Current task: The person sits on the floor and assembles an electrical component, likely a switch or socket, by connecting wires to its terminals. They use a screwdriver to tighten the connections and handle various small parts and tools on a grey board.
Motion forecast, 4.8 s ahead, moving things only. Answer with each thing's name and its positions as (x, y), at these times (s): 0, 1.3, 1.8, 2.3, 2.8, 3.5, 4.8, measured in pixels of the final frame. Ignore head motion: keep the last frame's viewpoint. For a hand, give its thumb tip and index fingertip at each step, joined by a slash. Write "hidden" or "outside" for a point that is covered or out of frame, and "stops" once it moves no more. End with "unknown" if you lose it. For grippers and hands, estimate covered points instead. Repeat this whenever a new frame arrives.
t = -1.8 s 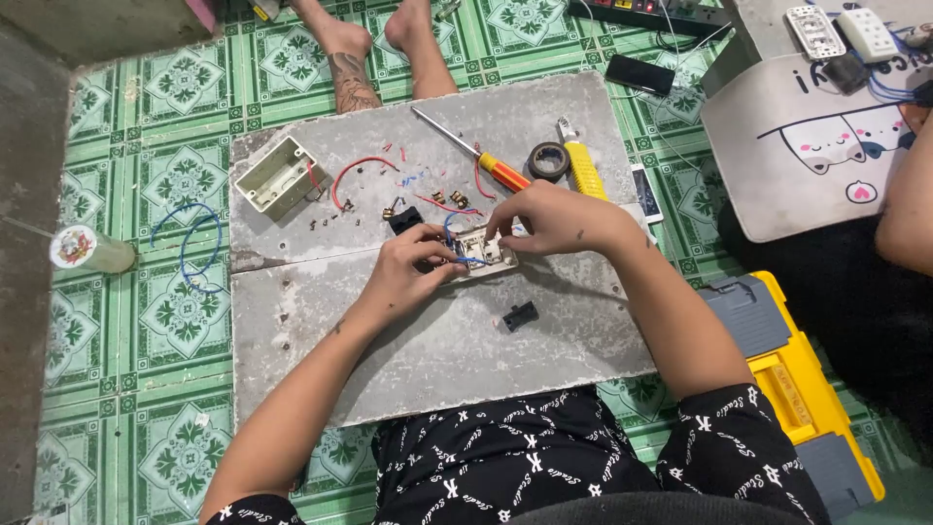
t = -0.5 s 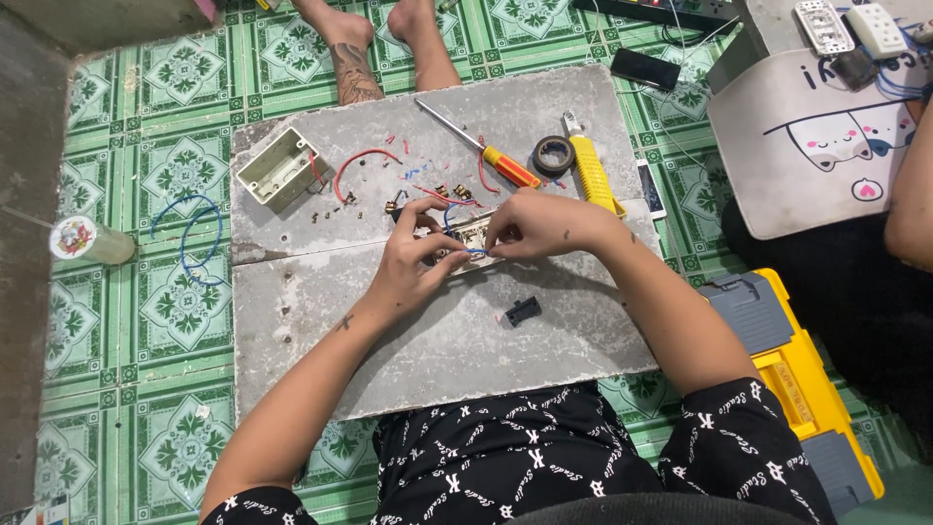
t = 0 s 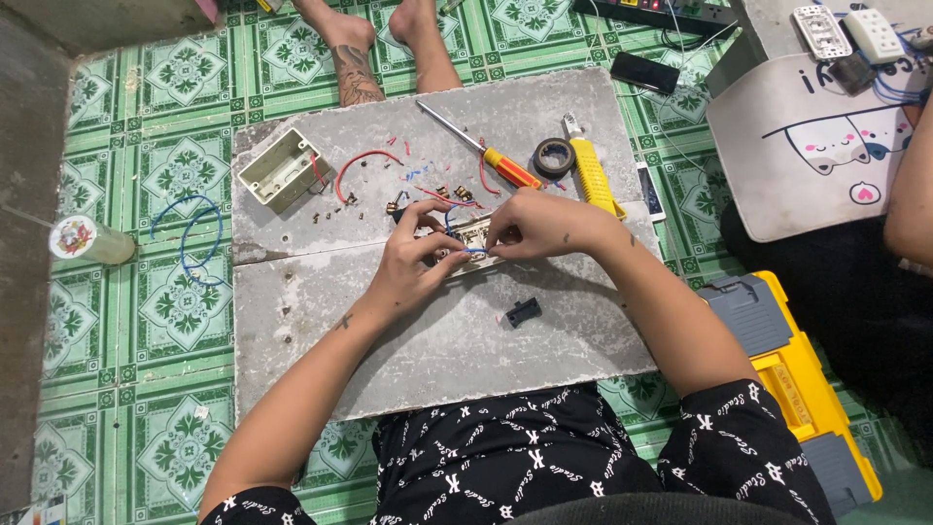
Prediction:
short red wire: (481, 174) (482, 177) (482, 178) (520, 219) (494, 158) (413, 221) (435, 232)
left hand: (467, 252)/(463, 247) (461, 262)/(466, 249) (458, 259)/(463, 248) (449, 259)/(463, 242) (448, 251)/(462, 235) (438, 231)/(438, 219) (449, 231)/(450, 234)
right hand: (494, 254)/(487, 252) (504, 195)/(504, 187) (510, 193)/(509, 186) (507, 171)/(505, 165) (512, 153)/(505, 152) (456, 225)/(449, 221) (461, 220)/(455, 219)

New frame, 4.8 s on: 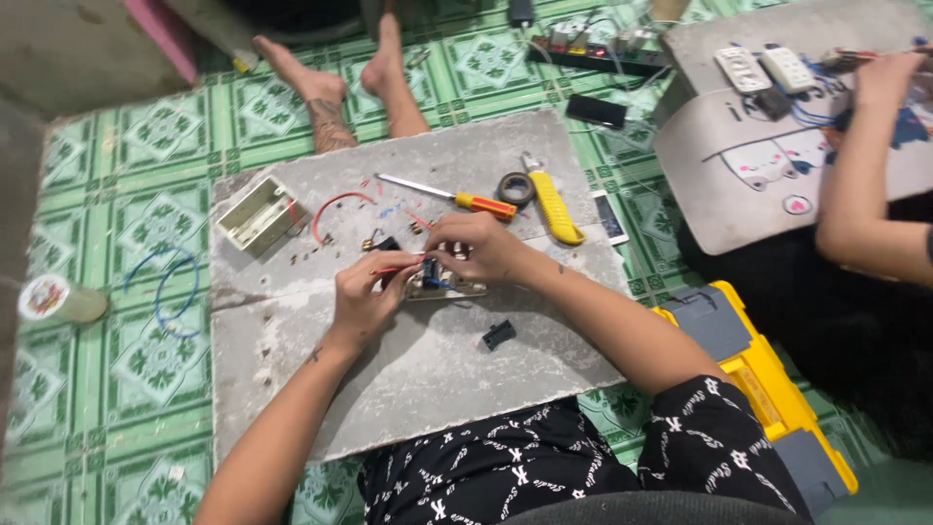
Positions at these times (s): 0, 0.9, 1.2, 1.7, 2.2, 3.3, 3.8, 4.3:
short red wire: (404, 265) (408, 263) (416, 262) (424, 262) (418, 260) (411, 255) (411, 260) (417, 260)
left hand: (418, 264)/(419, 267) (411, 265)/(411, 269) (422, 272)/(420, 275) (421, 272)/(426, 268) (415, 263)/(420, 258) (407, 256)/(403, 250) (410, 259)/(410, 260) (410, 264)/(418, 270)
right hand: (429, 253)/(423, 253) (422, 284)/(421, 266) (415, 277)/(415, 257) (424, 265)/(427, 263) (431, 257)/(429, 253) (422, 257)/(421, 251) (420, 260)/(423, 258) (423, 266)/(429, 265)

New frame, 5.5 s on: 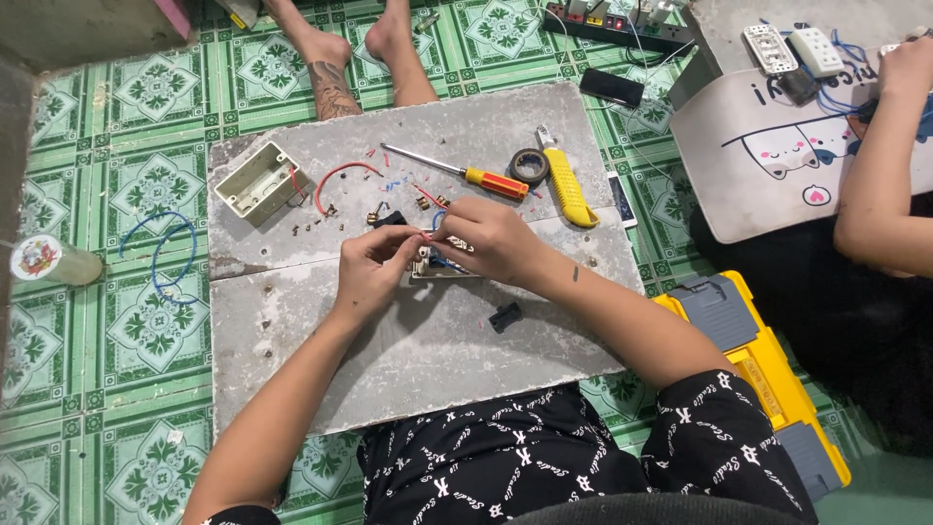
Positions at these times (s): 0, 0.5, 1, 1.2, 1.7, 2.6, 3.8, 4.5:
white socket plate with blue wires: (446, 260) (446, 260) (446, 262) (446, 262) (451, 256) (430, 227) stops
short red wire: (424, 236) (423, 235) (427, 240) (427, 236) (441, 218) (454, 200) (428, 240) (429, 239)
thin red wire piece: (432, 197) (432, 197) (424, 213) (414, 220) (414, 218) (392, 189) stops
left hand: (420, 236)/(425, 230) (422, 239)/(424, 231) (423, 242)/(428, 239) (424, 238)/(429, 235) (435, 247)/(437, 245) (433, 245)/(426, 213) (423, 243)/(426, 240) (427, 241)/(428, 237)
right hand: (435, 242)/(441, 238) (435, 238)/(440, 236) (438, 239)/(441, 238) (439, 235)/(442, 231) (435, 218)/(436, 216) (453, 202)/(455, 202) (436, 238)/(439, 233) (433, 238)/(436, 234)

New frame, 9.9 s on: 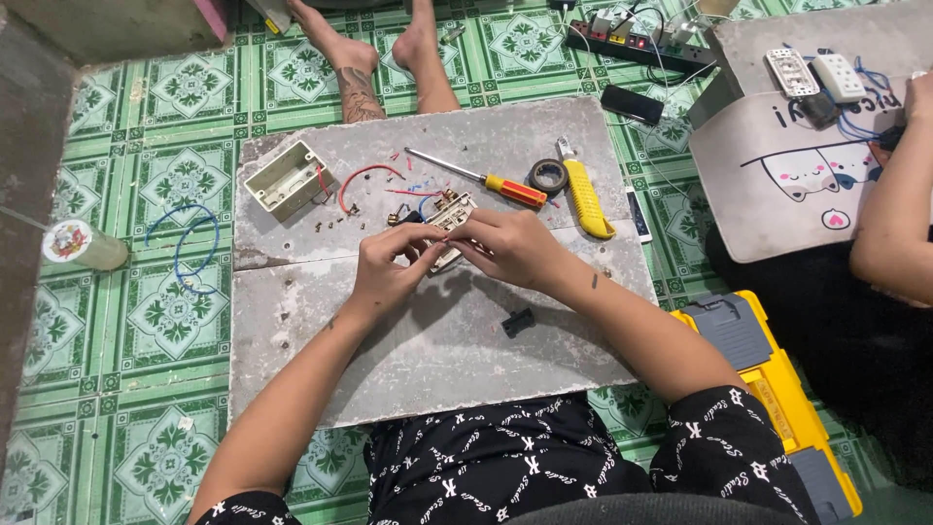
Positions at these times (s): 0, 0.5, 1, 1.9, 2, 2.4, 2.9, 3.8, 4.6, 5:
short red wire: (445, 241) (446, 242) (447, 244) (471, 262) (464, 258) (470, 254) (464, 234) (451, 235) stops
right hand: (454, 241)/(453, 238) (456, 241)/(461, 240) (454, 243)/(462, 243) (459, 258)/(463, 257) (459, 257)/(456, 252) (459, 238)/(458, 231) (467, 213)/(482, 202) (457, 229)/(462, 229) stops

